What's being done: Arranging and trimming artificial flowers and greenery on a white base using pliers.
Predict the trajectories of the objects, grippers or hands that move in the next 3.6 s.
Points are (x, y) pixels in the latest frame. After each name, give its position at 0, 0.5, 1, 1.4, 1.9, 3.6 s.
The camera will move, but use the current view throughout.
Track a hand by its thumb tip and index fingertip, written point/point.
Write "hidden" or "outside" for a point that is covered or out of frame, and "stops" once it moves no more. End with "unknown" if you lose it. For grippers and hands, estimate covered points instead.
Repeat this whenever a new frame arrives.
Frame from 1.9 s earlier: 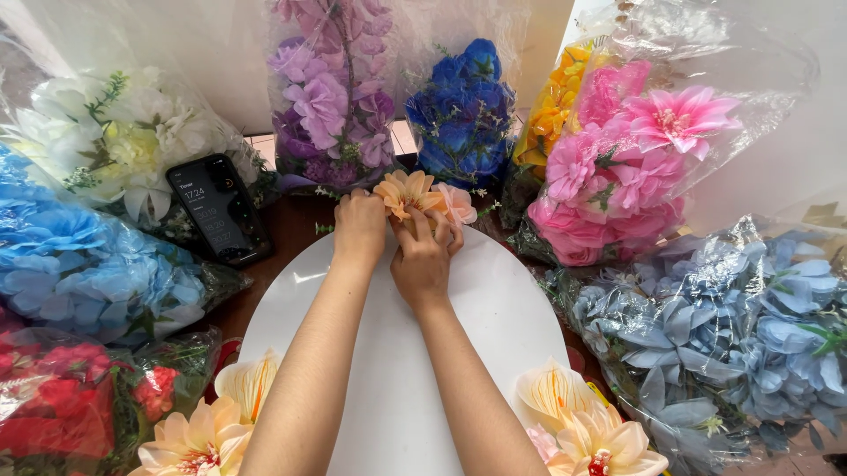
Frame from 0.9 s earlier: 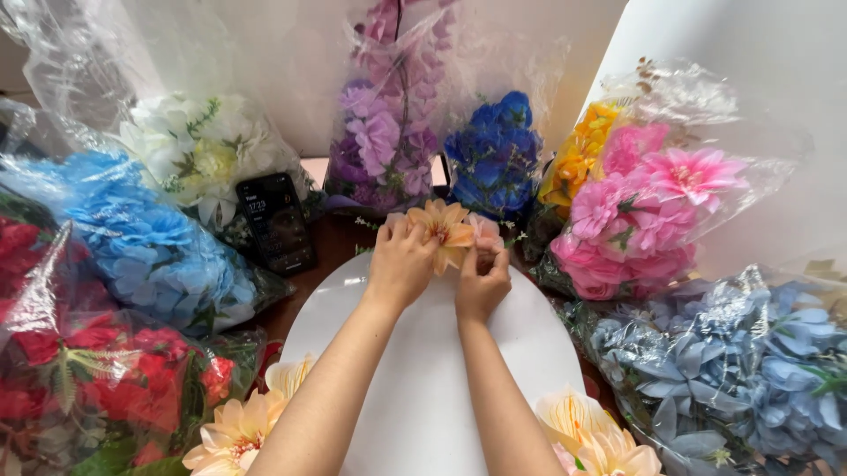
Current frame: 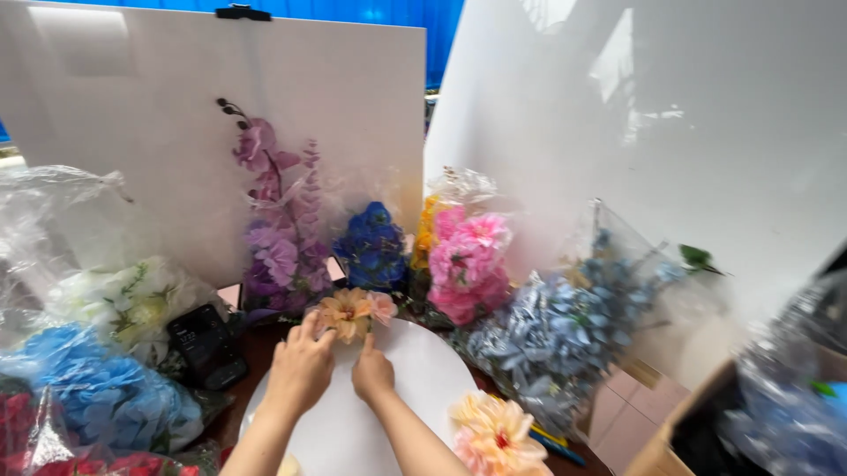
left hand: (326, 354)/(333, 332) (326, 447)/(328, 412) outside outside outside (360, 433)/(367, 414)
right hand: (359, 361)/(370, 333) (369, 457)/(378, 417) outside outside outside (420, 387)/(423, 360)

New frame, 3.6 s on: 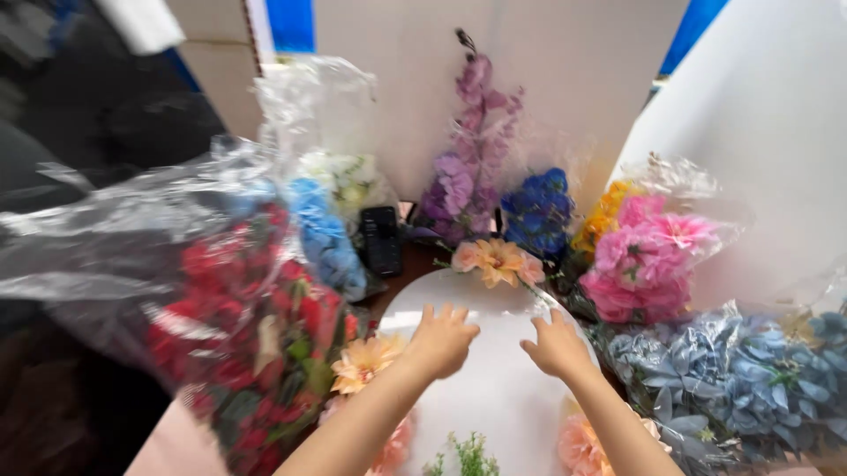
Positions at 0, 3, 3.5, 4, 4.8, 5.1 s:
beige artificial rose: outside outside outside outside outside (631, 442)
green sprig with white buds: hidden outside outside (711, 475) outside outside
right hand: (525, 340)/(536, 320) outside outside/(569, 459) outside outside/(730, 469) outside/(736, 464)

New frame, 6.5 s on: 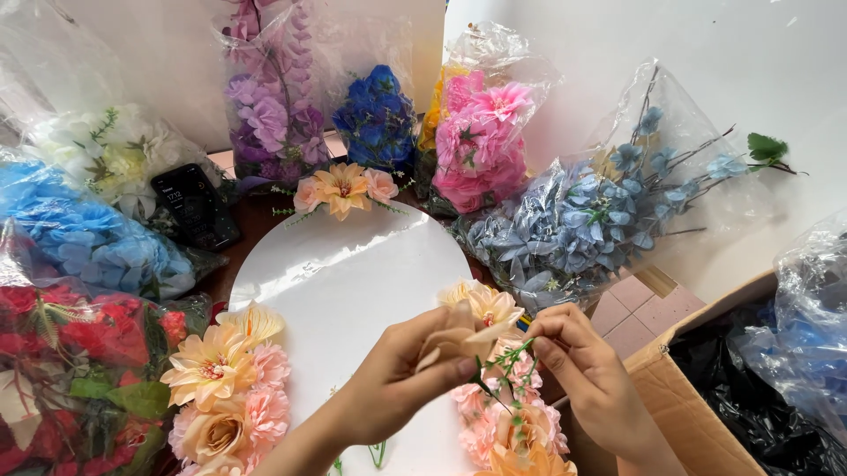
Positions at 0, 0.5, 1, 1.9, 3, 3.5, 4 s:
beige artificial rose: (457, 344) (460, 349) (412, 362) (464, 358) (496, 408) (488, 404) (489, 394)
green sprig with white buds: (510, 360) (535, 354) (535, 327) (506, 383) (468, 319) (465, 319) (487, 347)
left hand: (474, 364)/(474, 359) (482, 368)/(465, 370) (424, 378)/(432, 367) (475, 384)/(475, 371) (477, 411)/(458, 416) (471, 419)/(447, 422) (466, 416)/(474, 400)
right hand: (540, 340)/(525, 347) (555, 326)/(542, 319) (549, 322)/(544, 309) (523, 386)/(508, 375) (521, 398)/(504, 371) (521, 397)/(506, 374) (518, 400)/(506, 383)

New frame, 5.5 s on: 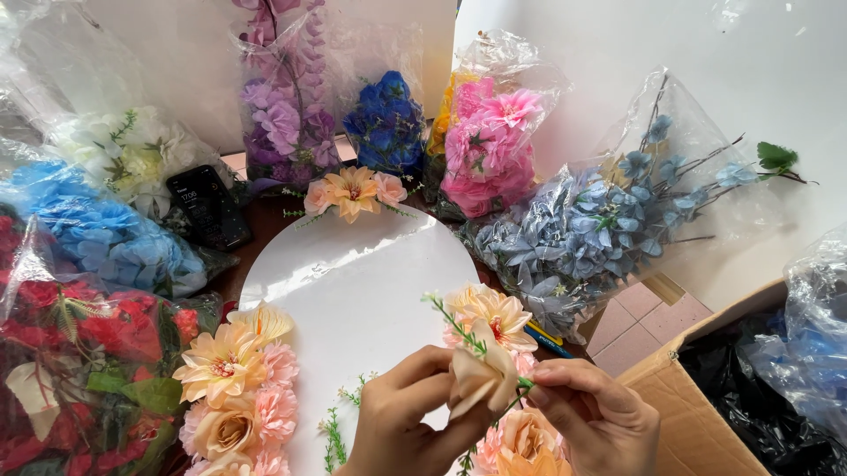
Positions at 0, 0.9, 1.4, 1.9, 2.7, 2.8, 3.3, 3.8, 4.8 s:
beige artificial rose: (482, 381) (478, 366) (482, 379) (494, 411) (500, 356) (484, 335) (434, 337) (437, 368) (433, 357)
green sprig with white buds: (466, 337) (469, 331) (475, 340) (472, 360) (445, 314) (438, 309) (424, 301) (431, 319) (440, 342)
left hand: (498, 396)/(477, 402) (502, 393)/(490, 390) (506, 409)/(498, 406) (510, 430)/(502, 431) (495, 395)/(495, 371) (483, 374)/(483, 356) (443, 363)/(438, 326) (471, 375)/(469, 346) (437, 381)/(435, 350)
right hand: (535, 392)/(541, 376) (532, 402)/(540, 377) (534, 428)/(543, 403) (545, 423)/(548, 401) (546, 389)/(533, 334) (563, 366)/(548, 312) (622, 402)/(584, 332) (597, 346)/(604, 320) (554, 368)/(563, 310)

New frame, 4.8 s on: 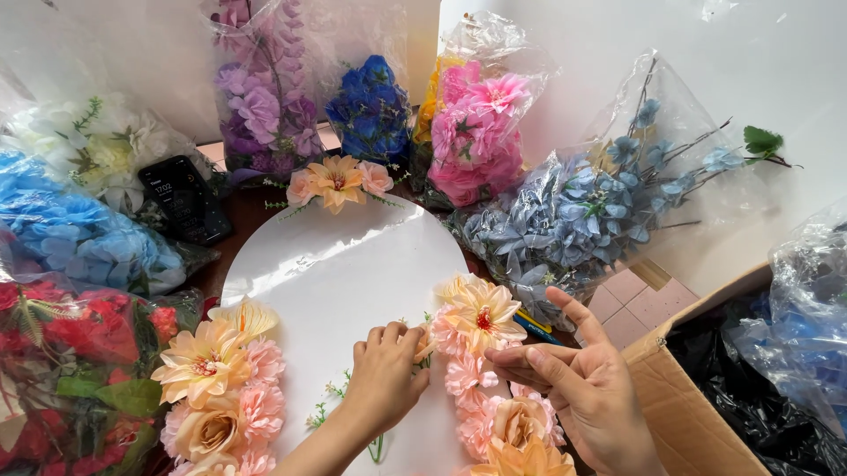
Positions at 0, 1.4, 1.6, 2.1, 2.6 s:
beige artificial rose: (420, 346) (391, 317) (475, 348) (638, 336) (634, 364)
green sprig with white buds: (426, 331) (415, 390) hidden hidden hidden
blue-handled cutting pliers: (535, 329) (535, 329) (525, 325) (511, 319) (502, 315)
left hand: (424, 370)/(422, 339) (386, 351)/(381, 354) (466, 352)/(451, 360) (556, 337)/(556, 333) (548, 340)/(540, 337)
right hand: (538, 354)/(547, 295) (463, 386)/(451, 357) (497, 377)/(500, 324) (652, 339)/(654, 313) (619, 369)/(630, 328)

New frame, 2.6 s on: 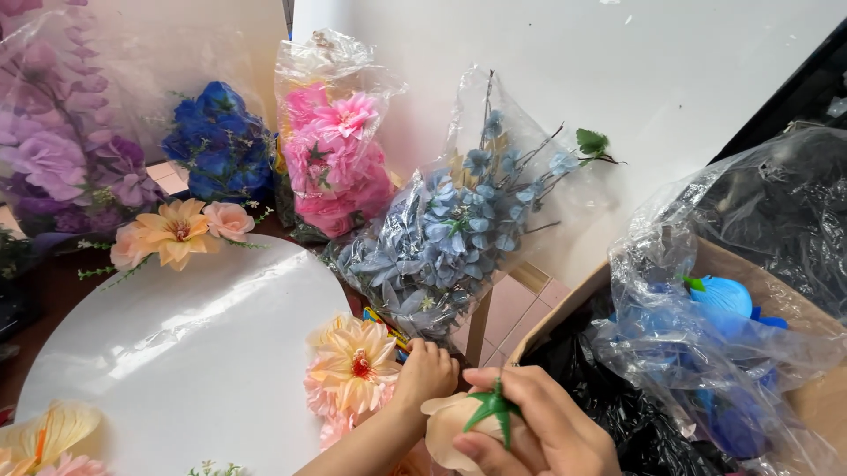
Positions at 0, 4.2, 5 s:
beige artificial rose: (476, 426) (402, 439) (426, 473)
blue-handled cutting pliers: (401, 349) (299, 450) outside
left hand: (449, 367)/(444, 364) outside outside/(297, 453)
right hand: (460, 436)/(471, 381) (397, 466)/(419, 397) (434, 472)/(399, 420)

